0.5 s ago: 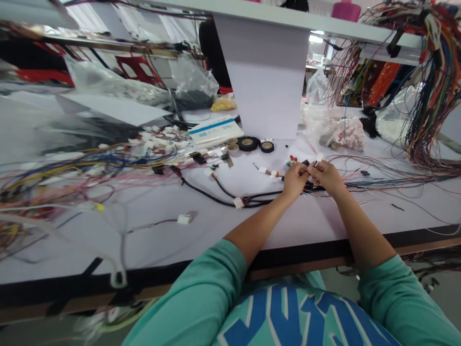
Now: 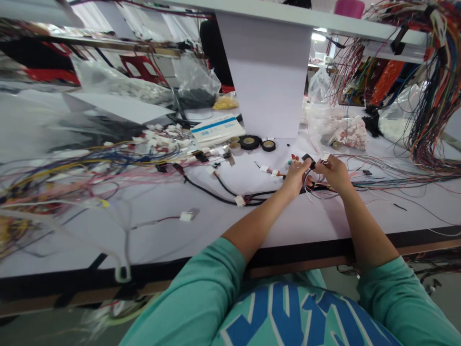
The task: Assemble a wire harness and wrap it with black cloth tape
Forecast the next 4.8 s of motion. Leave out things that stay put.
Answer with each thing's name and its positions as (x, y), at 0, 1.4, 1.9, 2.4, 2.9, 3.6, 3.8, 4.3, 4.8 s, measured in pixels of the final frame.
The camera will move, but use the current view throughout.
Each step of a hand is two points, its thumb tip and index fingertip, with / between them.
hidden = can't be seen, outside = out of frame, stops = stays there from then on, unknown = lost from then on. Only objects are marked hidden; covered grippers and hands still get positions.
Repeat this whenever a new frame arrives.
black cloth tape roll: (308, 161) hidden (323, 184) (306, 173) (307, 187) (309, 171) (309, 173) (301, 176) (304, 180)
right hand: (315, 165)/(320, 166) (315, 167)/(318, 170) (316, 167)/(323, 171) (310, 175)/(308, 172) (308, 174)/(305, 171) (307, 177)/(305, 171) (312, 170)/(306, 168) (306, 178)/(306, 176) (309, 178)/(297, 169)

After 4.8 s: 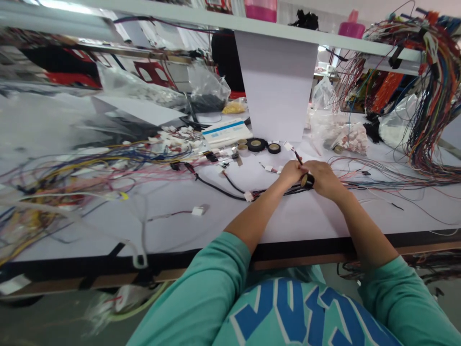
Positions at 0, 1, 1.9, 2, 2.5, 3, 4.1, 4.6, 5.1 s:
multicolored wire harness with white connectors: (304, 183) (313, 182) (314, 185) (315, 184) (315, 187) (310, 191) (322, 186) (319, 186) (313, 189)
black cloth tape roll: (308, 181) (315, 187) (317, 182) (317, 181) (315, 195) (319, 192) hidden (313, 193) (321, 190)
left hand: (307, 171)/(304, 175) (318, 169)/(321, 174) (318, 172)/(320, 178) (318, 170)/(319, 176) (320, 176)/(319, 175) (313, 182)/(314, 188) (324, 185)/(324, 189) (321, 185)/(318, 186) (316, 183)/(316, 190)
right hand: (312, 179)/(301, 171) (321, 175)/(317, 175) (319, 180)/(316, 179) (320, 181)/(317, 182) (316, 187)/(315, 192) (327, 195)/(315, 185) (319, 182)/(318, 184) (333, 180)/(326, 174) (319, 200)/(313, 195)

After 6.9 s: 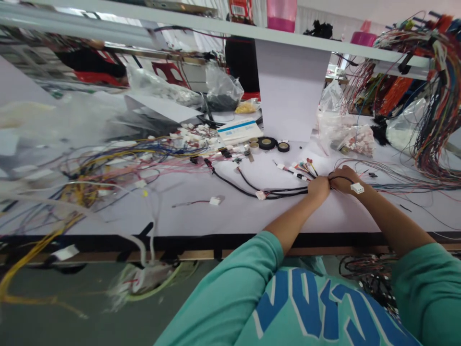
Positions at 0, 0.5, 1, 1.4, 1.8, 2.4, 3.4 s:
black cloth tape roll: hidden hidden hidden (331, 198) (328, 205) (328, 209) (331, 208)

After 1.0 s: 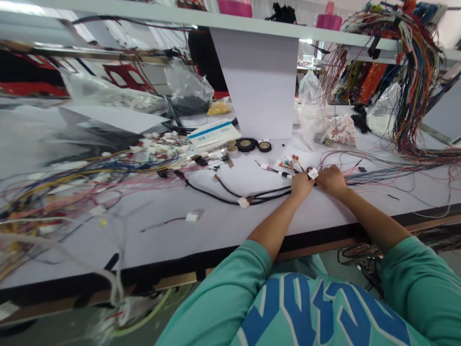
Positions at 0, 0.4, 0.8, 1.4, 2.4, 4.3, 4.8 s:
black cloth tape roll: hidden (320, 194) (317, 202) stops
right hand: (317, 179)/(319, 183) (311, 203)/(312, 206) (310, 210)/(301, 204) (323, 210)/(317, 202) (366, 180)/(367, 182) (380, 175)/(379, 176) (326, 186)/(316, 179)

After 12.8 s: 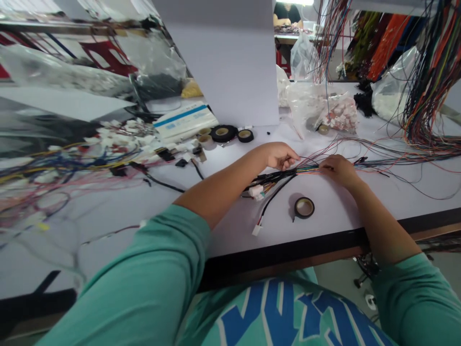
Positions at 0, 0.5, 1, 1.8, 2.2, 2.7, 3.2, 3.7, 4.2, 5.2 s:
left hand: (298, 163)/(297, 161) (284, 170)/(289, 166) (257, 155)/(262, 157) (292, 174)/(292, 176) stops
right hand: (322, 168)/(318, 170) (325, 164)/(319, 165) (330, 163)/(319, 154) (329, 166)/(323, 165) (335, 157)/(333, 158) (329, 167)/(325, 169) (325, 163)/(322, 162) (328, 161)/(326, 161) (323, 166)/(322, 167) (316, 173)/(321, 176)

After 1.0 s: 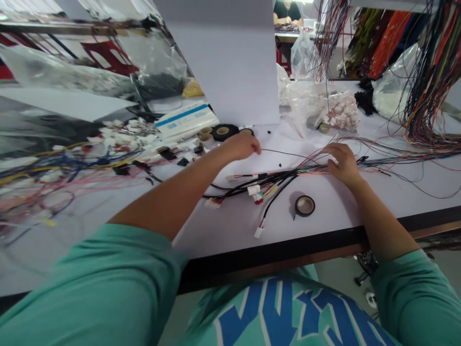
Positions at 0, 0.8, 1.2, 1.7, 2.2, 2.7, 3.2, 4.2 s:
left hand: (258, 154)/(263, 156) (292, 173)/(292, 175) stops
right hand: (330, 162)/(319, 153) (330, 164)/(324, 164) (336, 156)/(333, 157) (329, 166)/(326, 167) (325, 162)/(323, 160) (328, 160)/(326, 160) (323, 165)/(323, 166) (317, 171)/(322, 174)

